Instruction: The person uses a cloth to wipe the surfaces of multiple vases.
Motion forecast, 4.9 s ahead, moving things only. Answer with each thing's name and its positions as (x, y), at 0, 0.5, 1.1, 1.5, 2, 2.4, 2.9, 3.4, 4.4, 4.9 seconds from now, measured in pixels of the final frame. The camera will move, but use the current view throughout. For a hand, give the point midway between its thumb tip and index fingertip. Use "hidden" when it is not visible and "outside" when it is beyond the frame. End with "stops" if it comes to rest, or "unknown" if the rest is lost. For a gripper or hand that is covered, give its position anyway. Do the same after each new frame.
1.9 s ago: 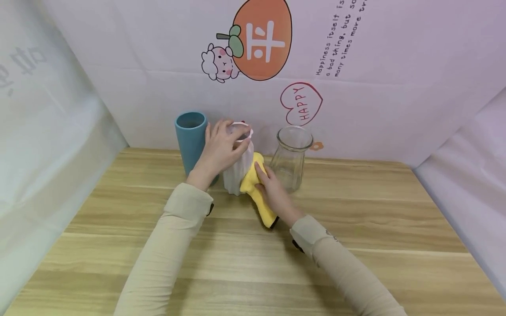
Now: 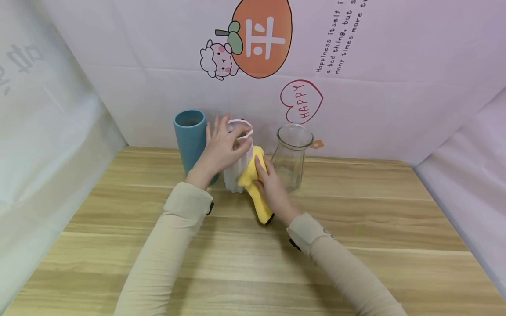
yellow cloth: (255, 185) (255, 184) (255, 172) (259, 193) (257, 182) (254, 170) (256, 184) (257, 174) (258, 186) (258, 170)
right hand: (259, 168) (260, 167) (260, 156) (261, 175) (263, 165) (260, 155) (260, 170) (263, 159) (264, 169) (264, 157)

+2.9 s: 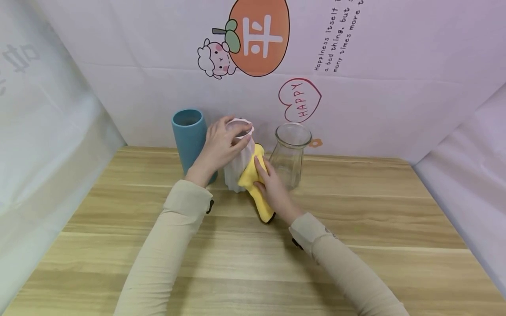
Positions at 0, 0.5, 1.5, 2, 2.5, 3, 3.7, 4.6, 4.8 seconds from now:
yellow cloth: (255, 183) (255, 173) (257, 185) (256, 169) (258, 188) (258, 168) (258, 187) (254, 175) (256, 187)
right hand: (259, 169) (261, 158) (263, 168) (262, 156) (262, 173) (263, 153) (263, 171) (260, 159) (260, 169)

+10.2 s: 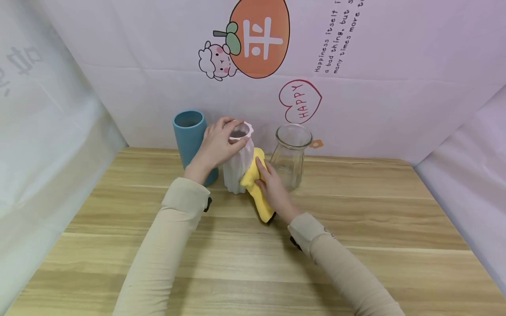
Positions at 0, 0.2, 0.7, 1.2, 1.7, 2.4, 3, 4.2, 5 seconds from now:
yellow cloth: (255, 185) (254, 176) (254, 173) (256, 187) (259, 187) (280, 189) (301, 195) (364, 192) (357, 193)
left hand: (250, 130) (250, 130) (249, 130) (249, 129) (250, 129) (237, 121) (207, 112) (167, 121) (172, 128)
right hand: (261, 168) (260, 159) (259, 157) (260, 170) (262, 171) (282, 172) (301, 182) (363, 178) (356, 176)

